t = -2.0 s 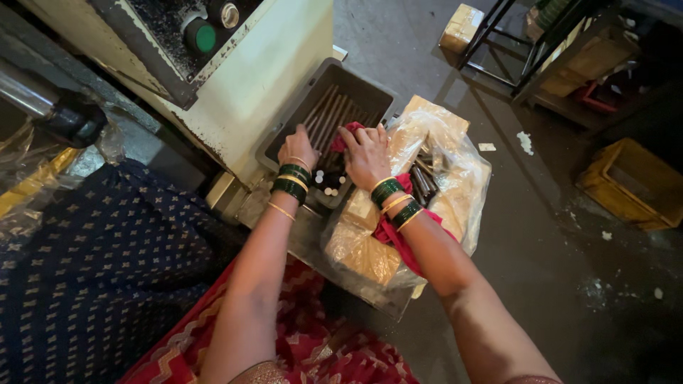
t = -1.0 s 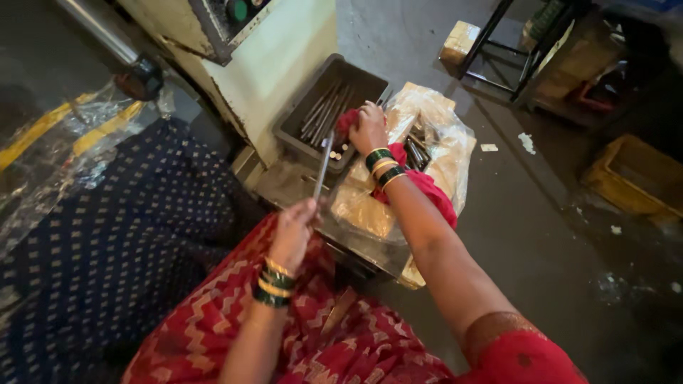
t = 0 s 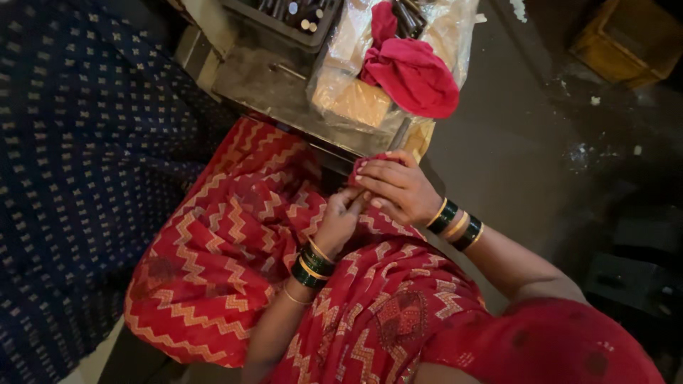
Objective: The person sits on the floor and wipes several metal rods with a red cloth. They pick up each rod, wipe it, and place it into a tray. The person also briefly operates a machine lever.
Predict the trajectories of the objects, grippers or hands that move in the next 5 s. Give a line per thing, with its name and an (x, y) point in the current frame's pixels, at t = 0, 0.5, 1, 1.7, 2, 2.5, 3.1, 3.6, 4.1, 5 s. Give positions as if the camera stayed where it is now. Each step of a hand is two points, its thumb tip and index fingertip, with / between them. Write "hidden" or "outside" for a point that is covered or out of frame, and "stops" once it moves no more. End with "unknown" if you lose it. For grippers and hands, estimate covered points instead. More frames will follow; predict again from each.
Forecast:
metal rod: (385, 156) (394, 169) (389, 185) (393, 183) (388, 176) (393, 160) (411, 143) (400, 149) (370, 159) (356, 168)
small dark red wiping cloth: (368, 166) (382, 170) (413, 173) (432, 160) (438, 143) (427, 161) (400, 143) (385, 155) (375, 184) (373, 183)
left hand: (368, 195)/(375, 192) (364, 199)/(367, 192) (367, 201)/(371, 192) (366, 202)/(370, 196) (358, 200)/(364, 197) (366, 192)/(375, 189) (391, 183)/(373, 154) (384, 166)/(380, 155) (365, 157)/(360, 134) (339, 165)/(349, 158)
right hand: (372, 198)/(360, 177) (373, 200)/(359, 182) (408, 177)/(415, 167) (430, 166)/(437, 157) (442, 152)/(443, 135) (445, 139)/(429, 148) (421, 126)/(407, 126) (391, 136)/(395, 132) (370, 167)/(376, 156) (369, 178)/(377, 164)

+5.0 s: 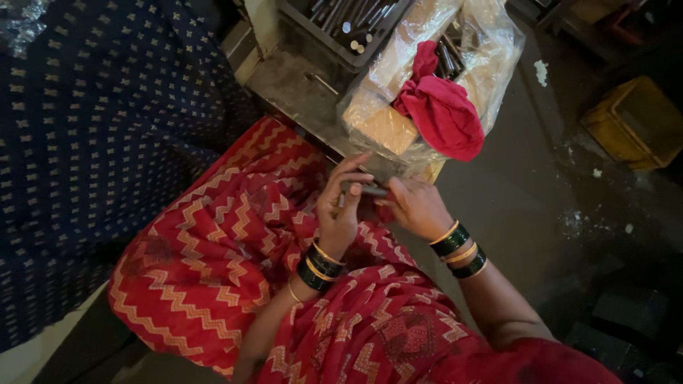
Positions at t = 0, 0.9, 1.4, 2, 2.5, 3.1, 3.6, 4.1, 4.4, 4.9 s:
metal rod: (374, 191) (408, 179) (411, 173) (420, 178) (416, 177) (391, 149) (294, 44) (320, 5) (327, 23) hidden
small dark red wiping cloth: (384, 208) (448, 177) (457, 171) (459, 181) (454, 177) (462, 155) (470, 156) (457, 159) stops
left hand: (361, 184)/(371, 179) (376, 190)/(379, 177) (379, 190)/(384, 179) (377, 190)/(381, 200) (371, 185)/(373, 208) (344, 166)/(351, 186) (282, 48)/(278, 74) outside/(312, 17) (332, 14)/(314, 29) (342, 32)/(321, 43)
right hand: (382, 203)/(393, 191) (465, 157)/(451, 158) (478, 145)/(457, 150) (478, 151)/(464, 159) (475, 146)/(462, 152) (479, 132)/(470, 136) (489, 136)/(479, 141) (474, 141)/(465, 142) stops

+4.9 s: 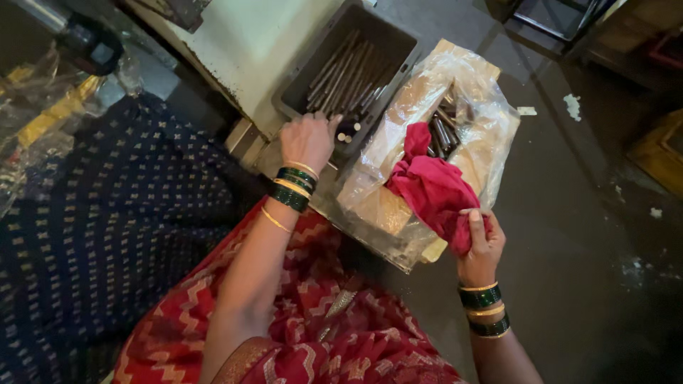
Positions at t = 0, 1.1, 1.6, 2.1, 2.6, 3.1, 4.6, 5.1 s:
metal rod: hidden hidden (353, 59) (417, 188) (441, 251) (443, 250) (434, 260) (447, 269)
small dark red wiping cloth: (460, 231) (455, 229) (458, 229) (467, 247) (483, 266) (455, 295) (420, 268) (437, 282)
left hand: (336, 117)/(319, 126) (327, 93)/(328, 93) (346, 76)/(351, 82) (392, 221)/(402, 222) (419, 283)/(429, 284) (424, 277)/(432, 280) (422, 280)/(424, 287) (426, 291)/(432, 294)
right hand: (476, 214)/(467, 215) (463, 211)/(453, 214) (480, 208)/(456, 197) (497, 234)/(473, 224) (490, 252)/(491, 247) (440, 274)/(441, 274) (415, 289)/(410, 277) (423, 280)/(432, 276)

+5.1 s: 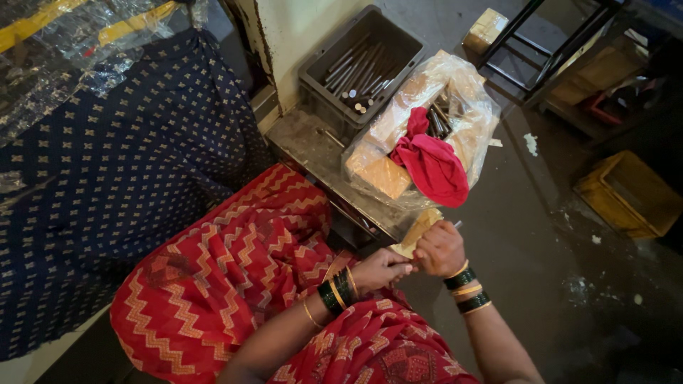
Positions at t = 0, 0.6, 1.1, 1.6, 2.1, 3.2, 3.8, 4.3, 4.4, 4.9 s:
metal rod: (432, 245) (428, 257) (430, 244) (421, 234) (416, 237) (412, 236) (396, 234) (387, 233) (385, 231) (374, 228)
small dark red wiping cloth: (425, 251) (438, 259) (463, 246) (423, 236) (415, 232) (417, 236) (400, 242) (389, 245) (388, 245) (395, 246)
left hand: (411, 269)/(416, 273) (411, 272)/(415, 276) (409, 267)/(414, 269) (404, 259)/(408, 260) (401, 259)/(404, 250) (396, 245)/(400, 233) (393, 226)/(398, 213) (382, 222)/(396, 216) (378, 220)/(391, 215) (345, 204)/(362, 203)
right hand: (414, 247)/(421, 247) (438, 235)/(444, 239) (499, 217)/(478, 224) (449, 221)/(428, 218) (437, 217)/(427, 216) (439, 219)/(403, 223) (399, 237)/(396, 230) (388, 241)/(387, 236) (385, 241)/(387, 237) (388, 246)/(396, 243)

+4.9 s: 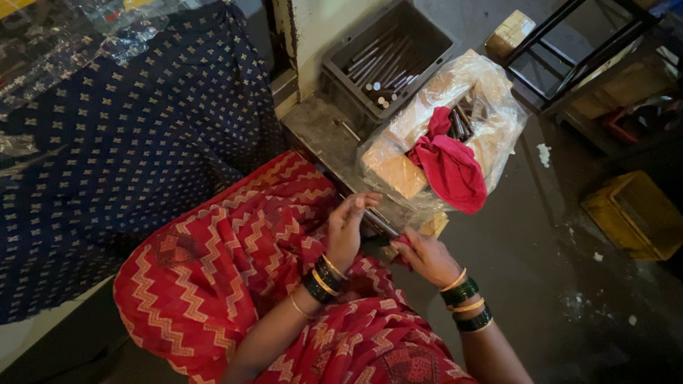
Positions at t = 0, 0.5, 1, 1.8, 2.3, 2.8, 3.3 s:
metal rod: (385, 226) (384, 220) (418, 218) (348, 111) (348, 91) hidden hidden
small dark red wiping cloth: (403, 246) (416, 251) (437, 239) (434, 240) (424, 242) (401, 211) (467, 51)
left hand: (359, 199)/(376, 200) (351, 196)/(369, 205) (380, 210)/(385, 227) (322, 124)/(323, 136) (355, 83)/(341, 90) (360, 86)/(345, 91) (366, 88)/(351, 91)
right hand: (396, 245)/(404, 243) (414, 243)/(419, 243) (473, 211)/(451, 213) (482, 206)/(469, 201) (465, 204)/(453, 201) (450, 164)/(432, 162) (540, 32)/(521, 18)

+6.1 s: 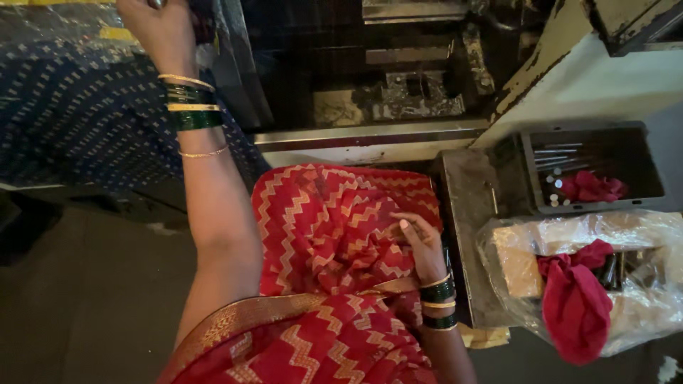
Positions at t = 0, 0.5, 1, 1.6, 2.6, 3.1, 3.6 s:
sliding machine door with steel handle and blue cloth cover: (75, 80) (182, 59) (315, 34) (349, 24) (383, 78) stops
left hand: outside outside outside outside (501, 205)/(503, 165) (475, 235)/(481, 227) (475, 236)/(482, 239)
right hand: (402, 224)/(393, 218) (464, 211)/(456, 204) (615, 107)/(619, 94) (633, 57)/(637, 46) (525, 214)/(527, 204) (531, 229)/(534, 222) (610, 283)/(663, 286)

